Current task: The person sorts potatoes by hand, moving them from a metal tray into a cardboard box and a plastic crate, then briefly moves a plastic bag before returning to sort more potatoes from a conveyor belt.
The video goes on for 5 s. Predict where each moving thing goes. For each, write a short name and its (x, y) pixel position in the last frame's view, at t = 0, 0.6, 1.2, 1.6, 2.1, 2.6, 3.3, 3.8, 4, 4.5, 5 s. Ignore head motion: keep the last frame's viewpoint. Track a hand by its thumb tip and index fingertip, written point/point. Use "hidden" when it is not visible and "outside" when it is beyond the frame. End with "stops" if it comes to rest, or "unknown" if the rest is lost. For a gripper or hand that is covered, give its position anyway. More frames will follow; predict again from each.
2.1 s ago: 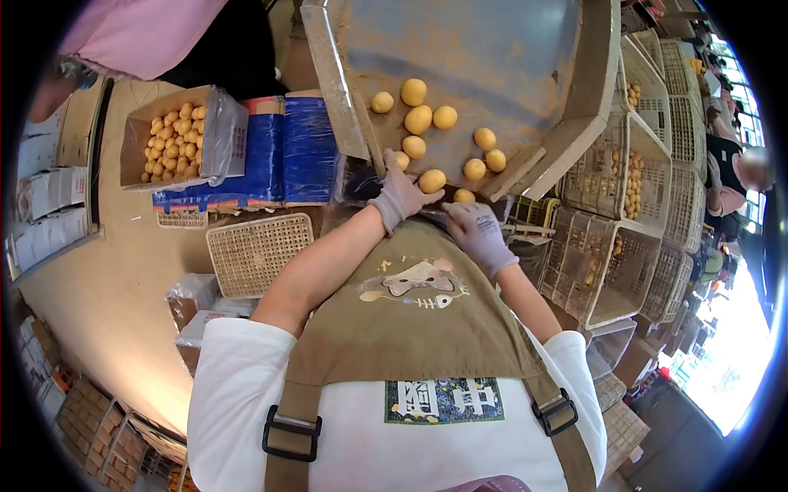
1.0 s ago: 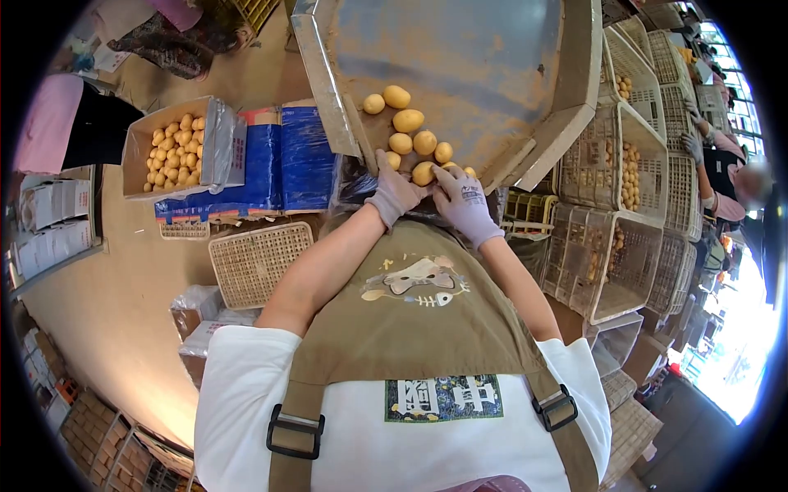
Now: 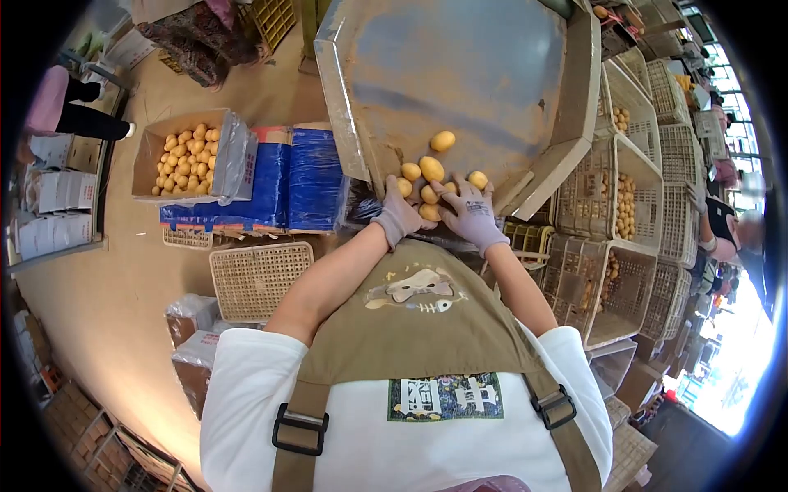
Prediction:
bunch of yellow potatoes: (424, 187) (425, 188) (420, 186) (420, 184) (421, 182) (418, 182) (421, 181) (420, 183) (421, 182) (418, 178) (411, 172)
right hand: (443, 210)/(436, 184) (457, 174)/(458, 155) (439, 213)/(448, 179) (434, 216)/(441, 177) (431, 206)/(440, 174) (426, 199)/(436, 173) stops

